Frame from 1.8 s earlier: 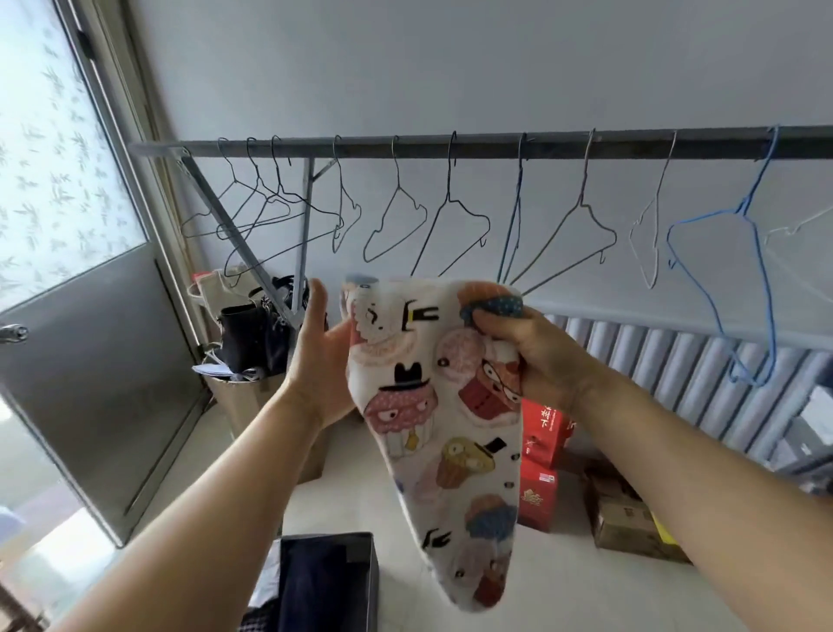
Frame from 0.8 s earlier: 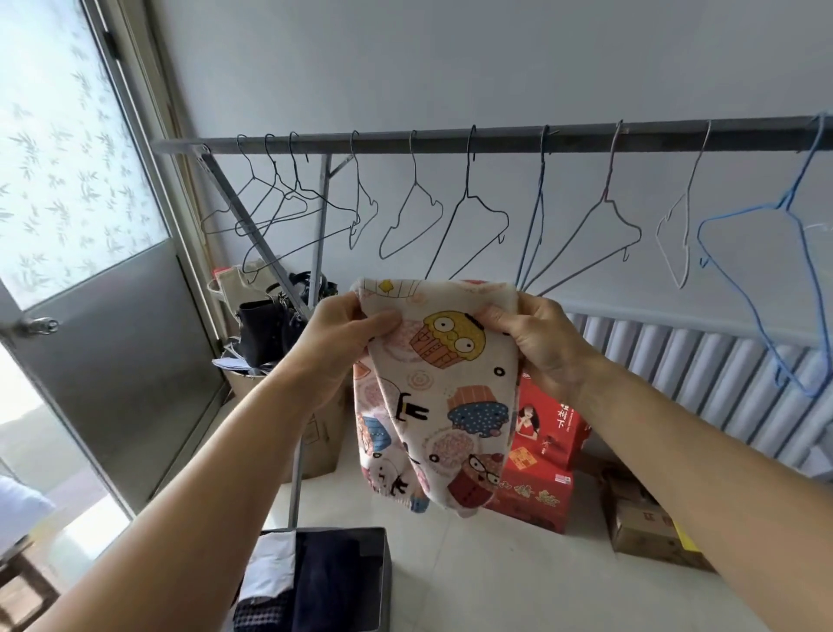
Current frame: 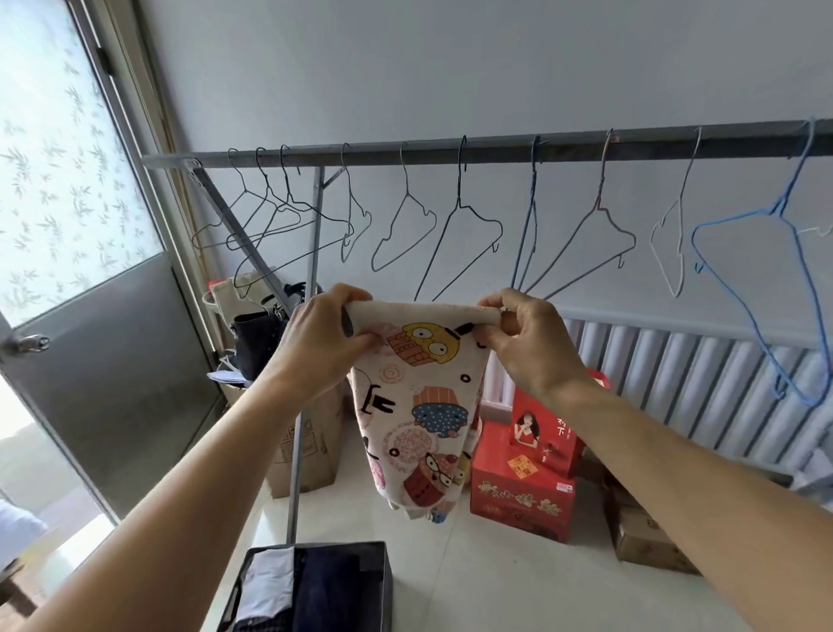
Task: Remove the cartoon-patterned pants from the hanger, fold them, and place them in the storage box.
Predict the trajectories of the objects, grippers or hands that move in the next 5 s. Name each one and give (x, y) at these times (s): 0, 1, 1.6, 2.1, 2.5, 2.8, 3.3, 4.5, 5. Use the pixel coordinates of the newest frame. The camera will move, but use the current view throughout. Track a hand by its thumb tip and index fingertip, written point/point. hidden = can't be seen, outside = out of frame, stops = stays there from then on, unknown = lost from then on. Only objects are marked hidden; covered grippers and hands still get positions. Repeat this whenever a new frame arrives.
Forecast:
white cartoon-patterned pants: (419, 397) (357, 418) (312, 459) (247, 454) (285, 449) (312, 381) (290, 410) (171, 411) (212, 416)
left hand: (380, 338)/(366, 297) (339, 330)/(298, 320) (289, 395)/(295, 381) (234, 406)/(291, 405) (245, 382)/(229, 381) (280, 389)/(322, 430) (281, 416)/(278, 402) (175, 404)/(155, 410) (200, 401)/(201, 417)
right hand: (474, 326)/(470, 313) (370, 356)/(366, 361) (344, 399)/(329, 395) (319, 394)/(295, 391) (328, 360)/(309, 368) (331, 355)/(311, 361) (322, 386)/(308, 395) (181, 404)/(195, 413) (225, 408)/(231, 411)

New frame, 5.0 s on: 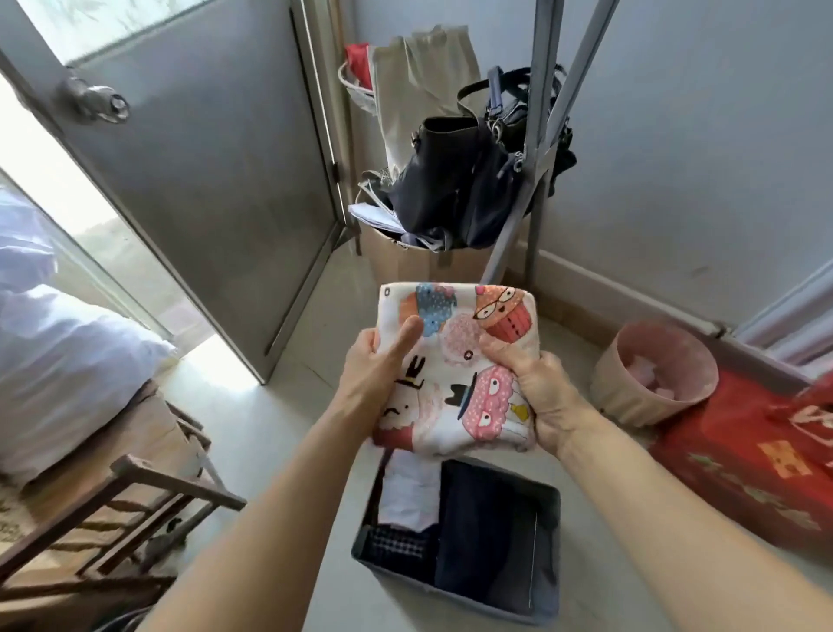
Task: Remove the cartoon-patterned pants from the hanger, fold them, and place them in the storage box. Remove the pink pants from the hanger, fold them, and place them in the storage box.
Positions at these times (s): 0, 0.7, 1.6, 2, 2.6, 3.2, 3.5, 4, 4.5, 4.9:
white cartoon-patterned pants: (456, 367) (444, 450) (410, 493) (410, 496) (408, 502) (408, 502) (408, 502) hidden hidden hidden
left hand: (425, 319)/(408, 338) (393, 445)/(417, 453) (382, 484)/(377, 473) (382, 491)/(382, 485) (430, 481)/(435, 478) (559, 504)/(569, 499) outside unknown
right hand: (473, 346)/(472, 346) (457, 446)/(447, 448) (426, 494)/(424, 498) (419, 495)/(430, 503) (455, 480)/(448, 496) (623, 516)/(593, 533) outside unknown

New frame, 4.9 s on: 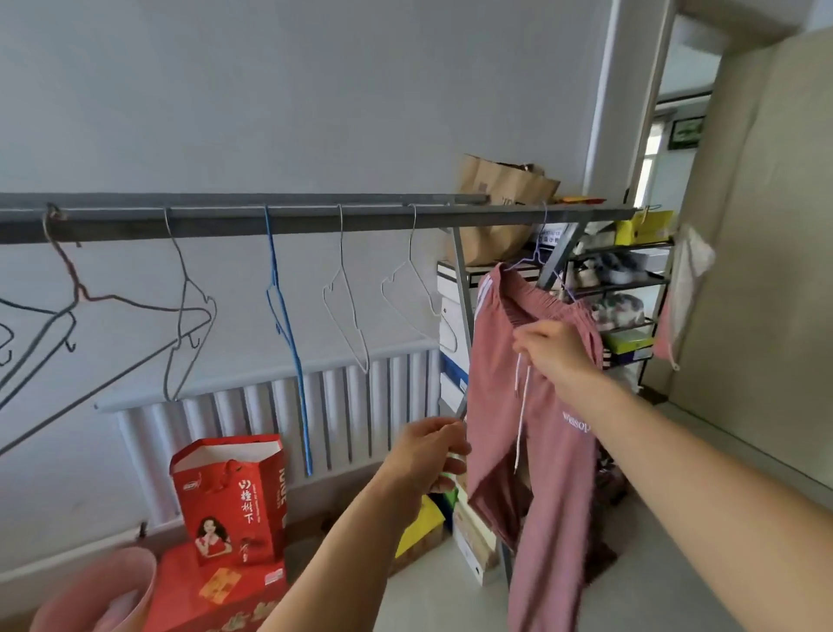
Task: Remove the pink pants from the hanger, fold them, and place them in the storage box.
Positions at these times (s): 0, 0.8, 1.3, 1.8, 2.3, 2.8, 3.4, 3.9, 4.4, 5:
pink pants: (536, 417) (518, 389) (504, 409) (487, 430) (417, 484) (369, 498) (232, 548) outside outside outside
purple wire hanger: (539, 263) (546, 237) (538, 260) (535, 269) (496, 259) (489, 298) (405, 303) (405, 303) hidden hidden
left hand: (461, 427)/(471, 431) (529, 309)/(521, 301) (550, 340)/(539, 336) (500, 370)/(490, 375) (415, 386)/(415, 378) (331, 373)/(347, 353) outside/(24, 375) outside unknown
right hand: (521, 338)/(512, 341) (541, 267)/(540, 262) (530, 287)/(530, 295) (525, 236)/(514, 243) (506, 225)/(498, 232) (507, 288)/(509, 288) (277, 528)/(303, 517) outside outside unknown

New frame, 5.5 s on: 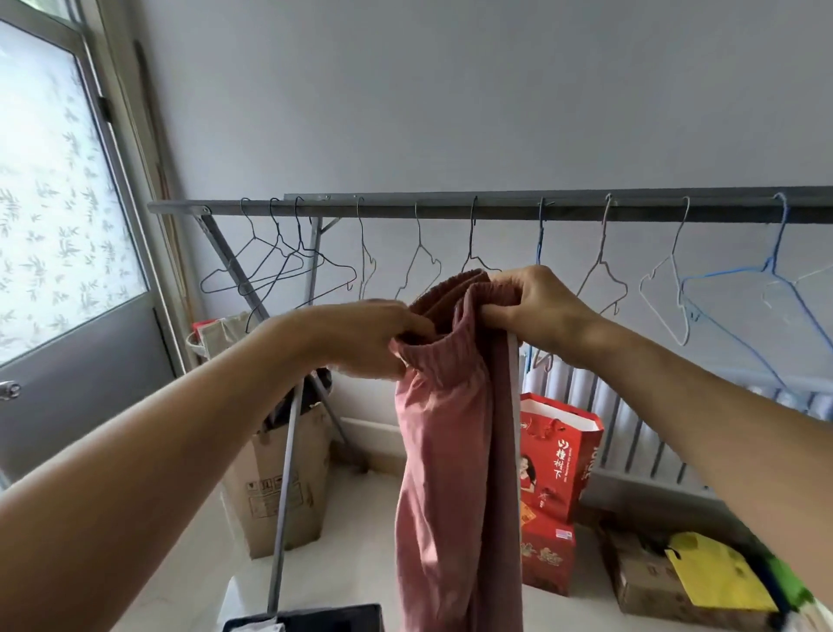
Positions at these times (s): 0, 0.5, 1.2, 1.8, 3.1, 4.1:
pink pants: (458, 463) (442, 444) (378, 426) (388, 478) (363, 504) (360, 491)
left hand: (407, 366)/(432, 360) (385, 312)/(379, 302) (355, 259)/(360, 267) (324, 412)/(335, 395) (279, 393)/(285, 384) (257, 387)/(259, 391)
right hand: (466, 314)/(480, 315) (463, 288)/(457, 283) (406, 321)/(399, 320) (420, 294)/(404, 302) (400, 388)/(389, 376) (407, 360)/(407, 364)

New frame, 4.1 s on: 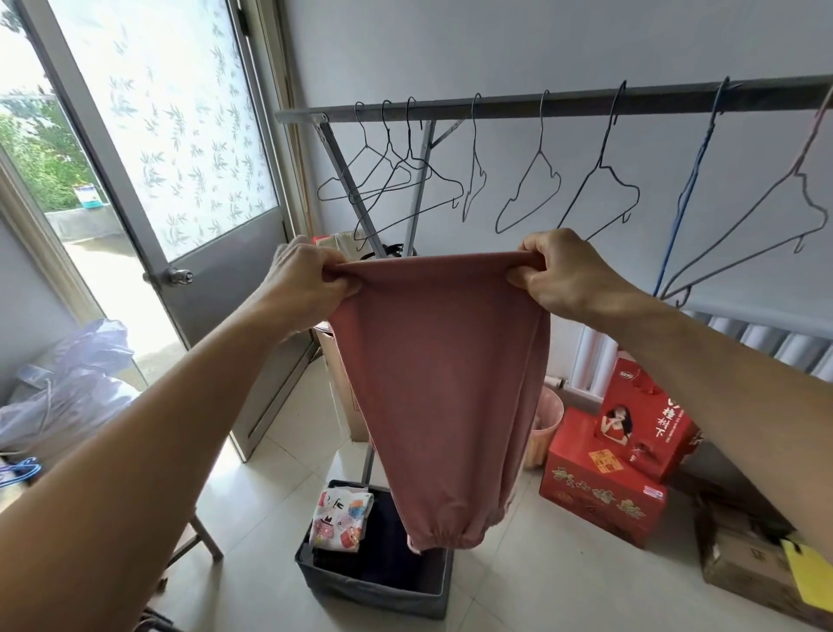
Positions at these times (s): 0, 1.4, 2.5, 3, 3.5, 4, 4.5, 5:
pink pants: (445, 391) (438, 463) (426, 396) (443, 416) (446, 460) (469, 427) (444, 434) (489, 403)
left hand: (359, 280)/(361, 285) (366, 379)/(350, 369) (347, 305)/(346, 316) (384, 360)/(391, 366) (386, 377)/(331, 342) (424, 427)/(419, 379) (402, 387)/(407, 390) (390, 353)/(389, 363)
right hand: (508, 271)/(508, 275) (484, 371)/(505, 340) (505, 284)/(489, 294) (544, 290)/(494, 335) (497, 368)/(543, 323) (508, 335)/(505, 338) (487, 412)/(492, 391) (493, 356)/(500, 358)

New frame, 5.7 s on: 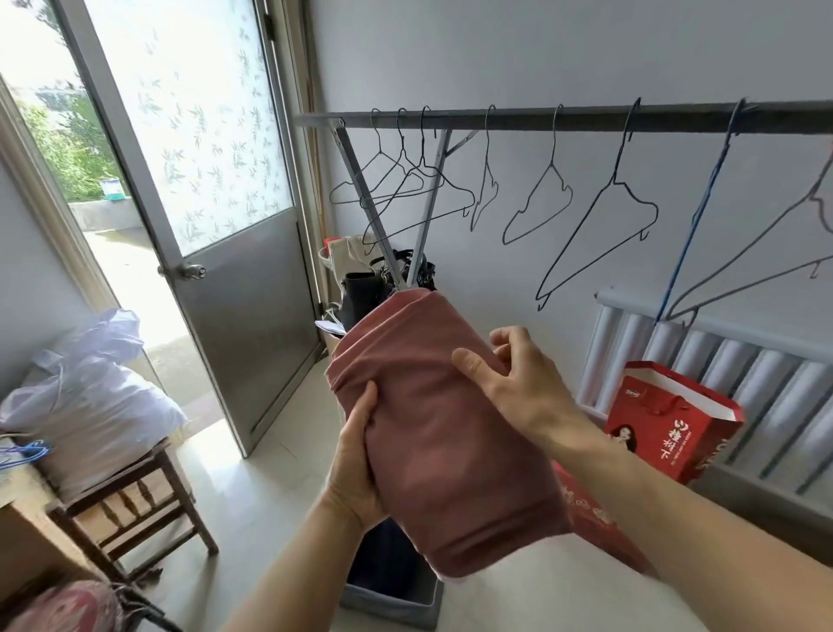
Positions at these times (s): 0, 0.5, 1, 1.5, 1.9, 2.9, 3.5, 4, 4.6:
pink pants: (445, 437) (451, 453) (352, 388) (315, 361) (324, 355) (376, 497) (383, 528) (381, 531) (378, 538)
left hand: (383, 382)/(431, 391) (391, 389)/(429, 401) (324, 327)/(342, 334) (278, 306)/(310, 334) (313, 350)/(312, 333) (361, 494)/(365, 474) (366, 534)/(368, 505) (370, 541)/(382, 502) (366, 552)/(380, 504)
right hand: (452, 354)/(480, 346) (473, 353)/(482, 374) (361, 350)/(362, 348) (333, 328)/(324, 332) (332, 341)/(329, 344) (393, 488)/(388, 489) (398, 528)/(394, 522) (396, 531)/(397, 524) (378, 551)/(389, 506)

